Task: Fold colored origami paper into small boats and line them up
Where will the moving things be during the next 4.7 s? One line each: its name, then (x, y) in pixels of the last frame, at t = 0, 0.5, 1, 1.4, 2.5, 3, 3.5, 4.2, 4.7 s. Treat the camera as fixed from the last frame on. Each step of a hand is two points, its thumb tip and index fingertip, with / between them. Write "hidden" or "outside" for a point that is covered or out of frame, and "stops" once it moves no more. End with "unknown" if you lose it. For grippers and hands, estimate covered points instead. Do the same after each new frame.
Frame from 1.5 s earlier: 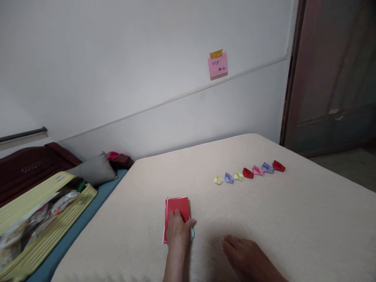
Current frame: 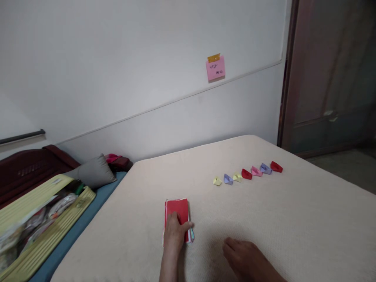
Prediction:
red origami paper sheet: (177, 215) (178, 216) (181, 214) (224, 227) (229, 241) (231, 235) (229, 235) (219, 228) (219, 213)
red origami paper sheet: hidden hidden hidden (222, 225) (223, 236) (188, 217) (172, 222) stops
left hand: (189, 222)/(182, 220) (188, 221)/(182, 220) (181, 212)/(182, 218) (208, 220)/(203, 229) (218, 230)/(209, 217) (179, 211)/(178, 215) (190, 210)/(188, 210) (201, 213)/(203, 223) (205, 215)/(204, 225)
right hand: (237, 256)/(231, 262) (238, 257)/(231, 263) (226, 238)/(226, 245) (234, 222)/(222, 219) (231, 224)/(228, 229) (236, 217)/(234, 226) (238, 216)/(229, 217) (233, 221)/(241, 235) (234, 220)/(242, 231)

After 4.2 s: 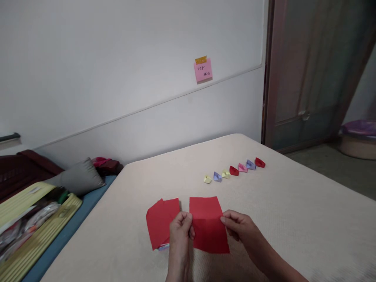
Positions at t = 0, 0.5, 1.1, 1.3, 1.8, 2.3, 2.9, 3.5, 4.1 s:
red origami paper sheet: (209, 225) (208, 210) (215, 214) (217, 216) (213, 218) (209, 215) (210, 211) (214, 214) (214, 216)
left hand: (191, 212)/(193, 222) (195, 214)/(194, 223) (205, 221)/(194, 205) (209, 223)/(194, 203) (210, 222)/(196, 204) (210, 222)/(209, 224) (208, 220)/(211, 223) (222, 230)/(217, 217) (218, 224)/(214, 225)
right hand: (220, 217)/(228, 229) (222, 215)/(229, 226) (225, 217)/(220, 205) (225, 217)/(224, 203) (224, 217)/(222, 212) (224, 216)/(223, 199) (222, 217)/(225, 225) (224, 217)/(233, 225) (218, 224)/(220, 230)

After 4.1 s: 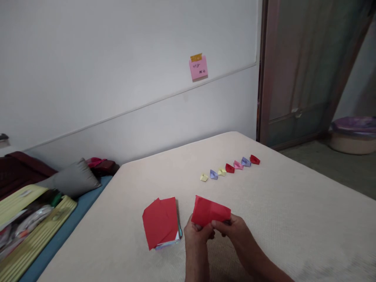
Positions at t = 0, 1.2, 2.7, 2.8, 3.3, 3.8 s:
left hand: (214, 222)/(210, 222) (200, 216)/(196, 212) (199, 215)/(191, 207) (199, 216)/(188, 205) (206, 219)/(192, 204) (212, 222)/(201, 204)
right hand: (213, 221)/(216, 227) (213, 223)/(216, 234) (218, 224)/(211, 219) (217, 221)/(212, 221) (217, 219)/(220, 224) (219, 218)/(224, 225)

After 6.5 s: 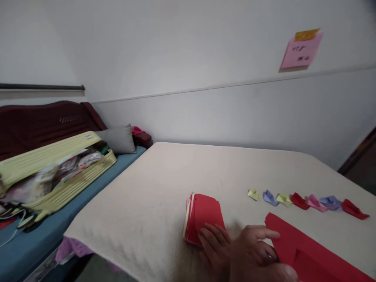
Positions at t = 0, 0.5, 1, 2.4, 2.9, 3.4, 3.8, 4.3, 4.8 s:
red origami paper sheet: hidden hidden (283, 237) (301, 271) (305, 276) stops

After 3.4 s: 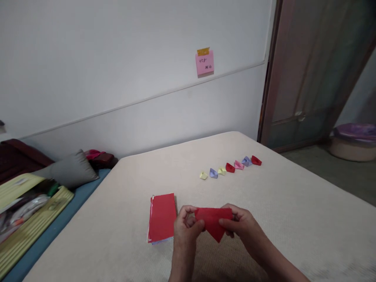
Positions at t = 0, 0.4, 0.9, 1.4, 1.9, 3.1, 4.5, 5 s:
left hand: (205, 218)/(196, 212) (203, 217)/(191, 210) (204, 218)/(197, 214) (199, 213)/(201, 215) (201, 217)/(198, 212) (203, 218)/(200, 217) (199, 217)/(200, 218) (196, 216)/(197, 218)
right hand: (219, 219)/(221, 221) (219, 219)/(222, 221) (219, 219)/(222, 221) (219, 220)/(221, 221) (219, 219)/(221, 220) (221, 215)/(217, 201) (223, 212)/(218, 212) (221, 215)/(222, 218)

